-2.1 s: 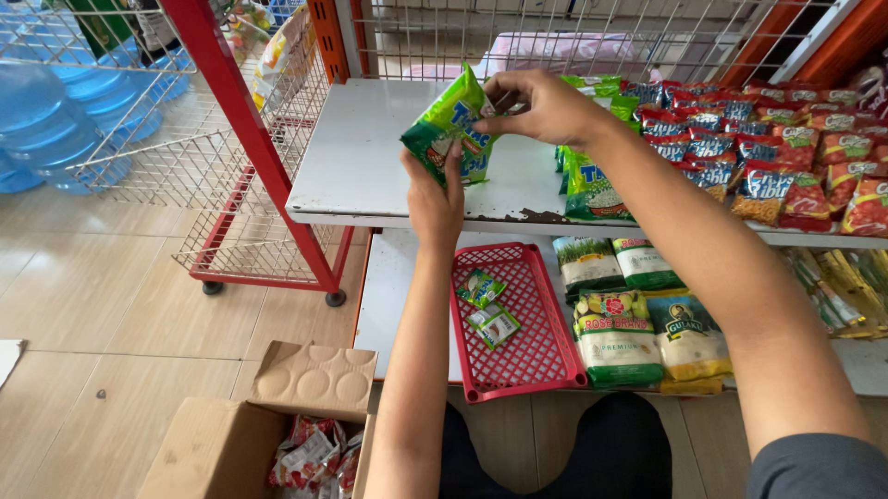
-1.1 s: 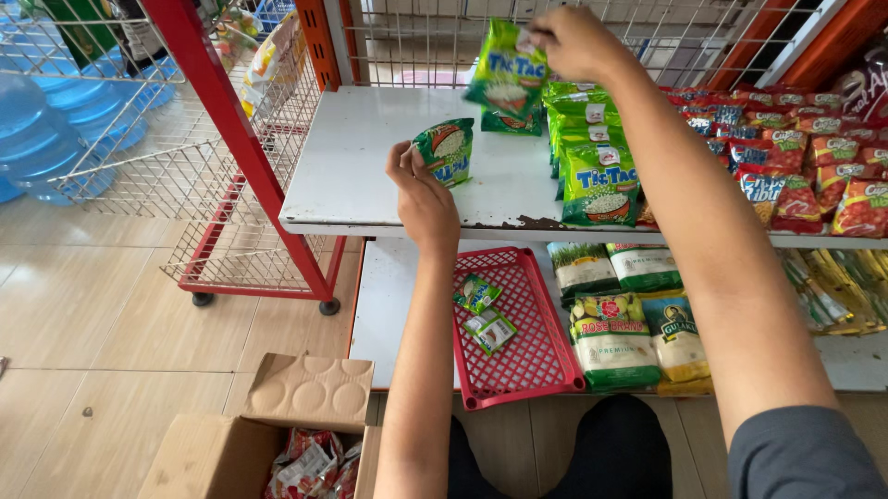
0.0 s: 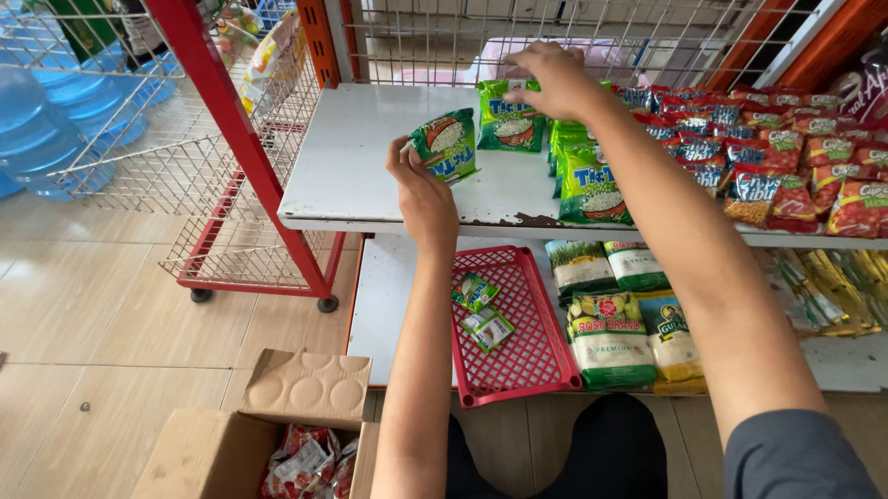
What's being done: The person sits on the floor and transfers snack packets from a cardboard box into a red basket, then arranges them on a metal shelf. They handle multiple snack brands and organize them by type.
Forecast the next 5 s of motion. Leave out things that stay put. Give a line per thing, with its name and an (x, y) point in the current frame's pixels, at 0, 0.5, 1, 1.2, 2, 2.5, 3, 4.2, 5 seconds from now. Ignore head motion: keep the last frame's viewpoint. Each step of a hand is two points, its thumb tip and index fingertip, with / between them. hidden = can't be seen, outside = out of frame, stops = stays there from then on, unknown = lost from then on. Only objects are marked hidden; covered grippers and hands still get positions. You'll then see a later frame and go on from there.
green TicTac snack packet: (445, 147) (476, 158) (494, 165) (506, 228) (510, 272) (450, 296) (551, 200) (512, 127) hidden
left hand: (418, 155)/(405, 140) (438, 155)/(418, 135) (443, 165)/(429, 148) (440, 222)/(462, 213) (473, 293)/(464, 269) (385, 289)/(393, 290) (457, 291)/(435, 242) (464, 267)/(458, 213) (498, 413)/(487, 367)
right hand: (504, 102)/(505, 55) (467, 157)/(463, 131) (493, 141)/(499, 128) (514, 202)/(520, 191) (560, 300)/(560, 280) (556, 323)/(567, 316) (580, 210)/(585, 196) (548, 111)/(554, 74) (518, 374)/(529, 357)

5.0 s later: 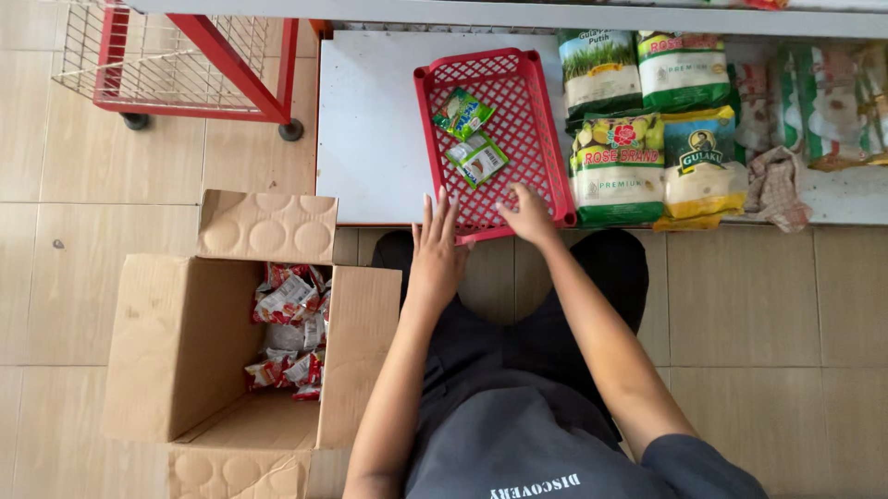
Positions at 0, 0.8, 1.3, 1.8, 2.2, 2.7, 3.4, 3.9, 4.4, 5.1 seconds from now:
green TicTac snack packet: (462, 114) (462, 114) (449, 159) (371, 264) (355, 251) (401, 247) hidden hidden hidden hidden
green TicTac snack packet: (476, 158) (476, 158) (466, 204) (425, 301) (473, 236) (455, 249) (363, 320) (231, 466) (252, 425) (295, 328)
red plastic basket: (494, 143) (484, 180) stops
left hand: (469, 244)/(453, 197) (458, 260)/(438, 221) (424, 266)/(404, 236) (399, 250)/(407, 242) (391, 252)/(376, 234) (431, 259)/(416, 223) (385, 284)/(377, 253) (275, 356)/(281, 329) (271, 348)/(279, 326) (285, 279)/(297, 260)
right hand: (496, 203)/(509, 184) (455, 190)/(464, 145) (471, 193)/(477, 182) (442, 281)/(430, 263) (525, 199)/(513, 181) (496, 227)/(508, 195) (452, 239)/(451, 218) (339, 301)/(333, 290) (340, 274)/(343, 270) (397, 257)/(387, 238)

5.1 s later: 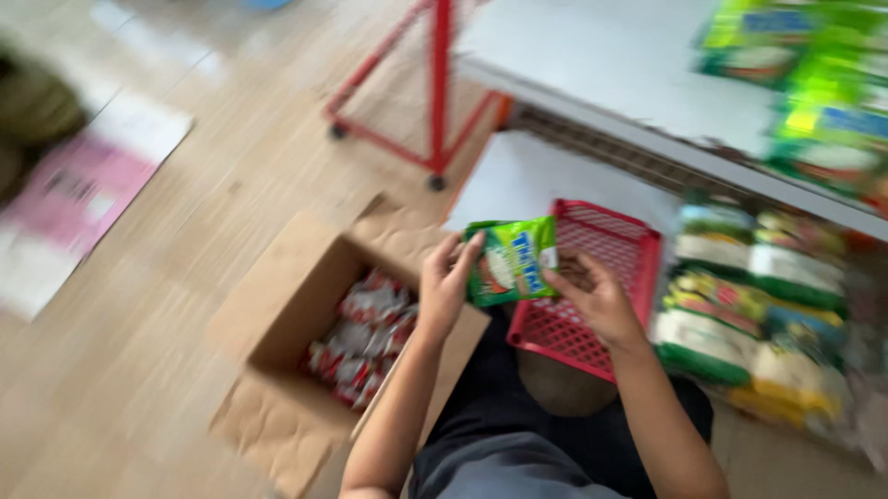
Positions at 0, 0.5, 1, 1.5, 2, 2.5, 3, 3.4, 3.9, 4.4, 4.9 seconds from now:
green TicTac snack packet: hidden (689, 137) (693, 122) (691, 118) outside (780, 20) (800, 9) (808, 30) stops
green TicTac snack packet: (511, 261) outside outside outside outside outside outside outside outside hidden hidden
left hand: (477, 242)/(485, 236) (624, 132)/(627, 129) (621, 121)/(627, 125) (619, 115)/(628, 124) (657, 90)/(656, 60) (711, 41)/(689, 4) (715, 33)/outside (717, 31)/outside (621, 277)/(626, 232) (597, 305)/(607, 265) (578, 306)/(575, 266)
right hand: (550, 277)/(548, 261) outside outside outside outside outside (701, 106)/(744, 60) (711, 128)/(748, 81) (632, 278)/(674, 251) (608, 294)/(648, 265) (594, 296)/(643, 268)

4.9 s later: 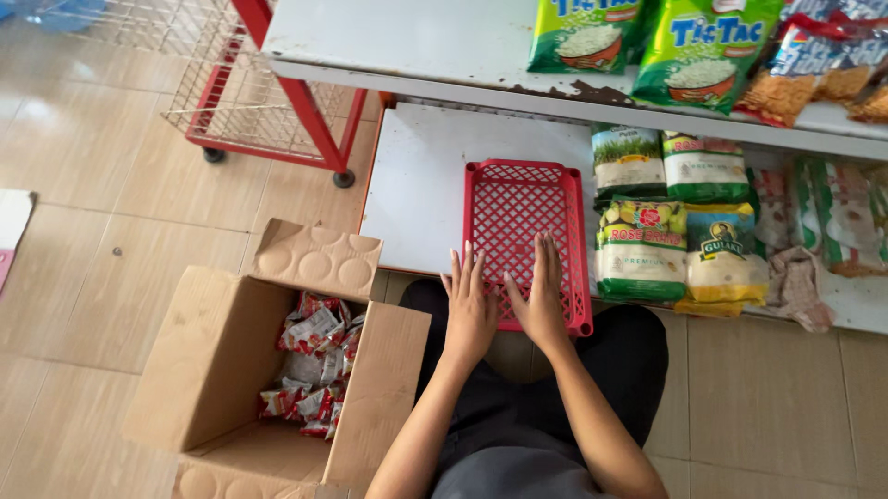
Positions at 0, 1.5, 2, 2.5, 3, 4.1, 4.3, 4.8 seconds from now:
open cardboard box: (277, 374) (277, 374) (277, 374) (277, 374) (277, 374) outside outside (124, 487)
bunch of red-and-white snack packets: hidden hidden hidden hidden (268, 365) (265, 352) (280, 345) (278, 342)
left hand: (493, 291)/(478, 253) (355, 365)/(341, 344) (332, 367)/(314, 351) (330, 376)/(304, 362) (333, 370)/(306, 359) (312, 429)/(258, 428) stops
right hand: (506, 275)/(541, 236) (351, 349)/(335, 318) (352, 351)/(338, 322) (348, 356)/(331, 332) (333, 351)/(321, 336) (310, 376)/(245, 347) (316, 368)/(264, 339) (318, 369)/(251, 351)

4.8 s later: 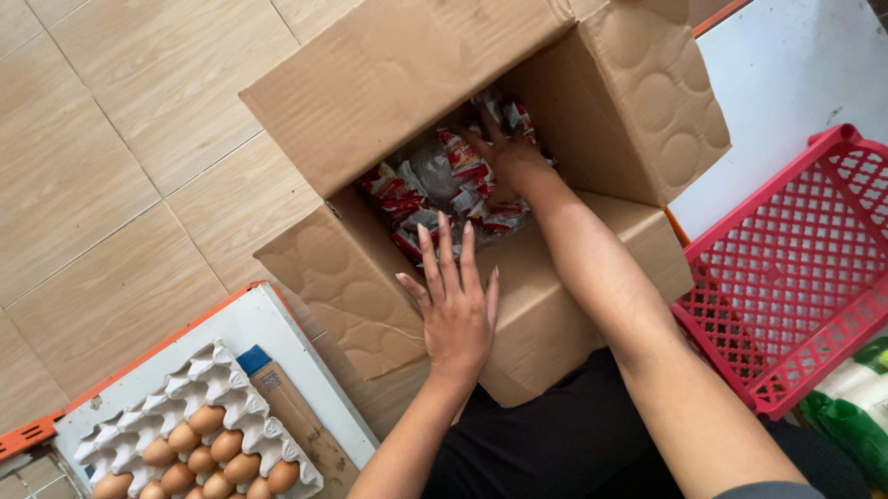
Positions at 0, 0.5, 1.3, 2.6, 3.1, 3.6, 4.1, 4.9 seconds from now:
open cardboard box: (486, 187) (492, 193) (499, 192) (511, 209) (520, 209) (551, 217) (621, 215) (621, 215)
bunch of red-and-white snack packets: (483, 146) (481, 133) (809, 274) (793, 268) (793, 268) (793, 268) (793, 268) hidden
bunch of red-and-white snack packets: hidden (507, 205) (507, 205) (532, 173) (524, 172) (538, 149) (757, 102) (796, 279)
left hand: (494, 268)/(460, 223) (487, 264)/(447, 224) (512, 265)/(481, 219) (517, 192)/(561, 173) (528, 193)/(545, 180) (542, 190)/(572, 168) (831, 245)/outside (752, 284)/(767, 251)
right hand: (498, 209)/(459, 128) (500, 172)/(486, 122) (805, 312)/(865, 252) (607, 284)/(625, 202) (604, 286)/(622, 204) (611, 279)/(642, 199) outside outside

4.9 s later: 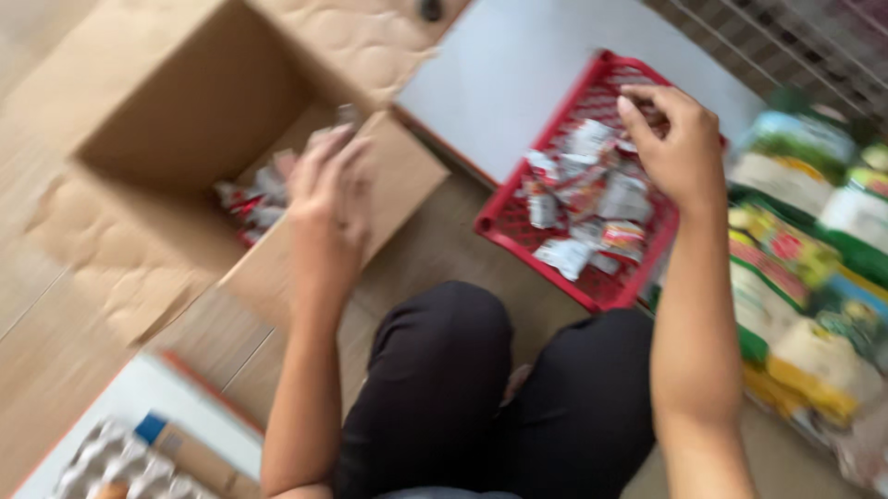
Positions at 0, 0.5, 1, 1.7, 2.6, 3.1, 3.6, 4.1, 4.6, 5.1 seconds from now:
open cardboard box: (229, 152) (241, 187) (191, 170) (190, 168) (209, 188) (221, 180) (203, 165) (221, 163) (201, 144) (184, 116)
bunch of red-and-white snack packets: (253, 205) (253, 205) (253, 205) (268, 234) (345, 152) (551, 184) stops
bunch of red-and-white snack packets: hidden hidden hidden hidden (227, 246) (227, 246) (262, 248) (273, 110) (680, 99) (624, 109)
left hand: (364, 177)/(359, 148) (288, 286)/(220, 261) (157, 269)/(95, 236) (165, 268)/(107, 234) (155, 256)/(94, 217) (171, 256)/(164, 219) (162, 262)/(147, 218) (142, 240)/(130, 192) (138, 245)/(129, 210) (414, 154)/(420, 132)
right hand: (627, 105)/(629, 94) (274, 221)/(243, 183) (289, 249)/(291, 207) (274, 274)/(243, 222) (311, 167)/(295, 130) (495, 184)/(507, 143) (278, 252)/(255, 242) (350, 156)/(294, 115) (677, 127)/(713, 87) (633, 141)/(637, 107)

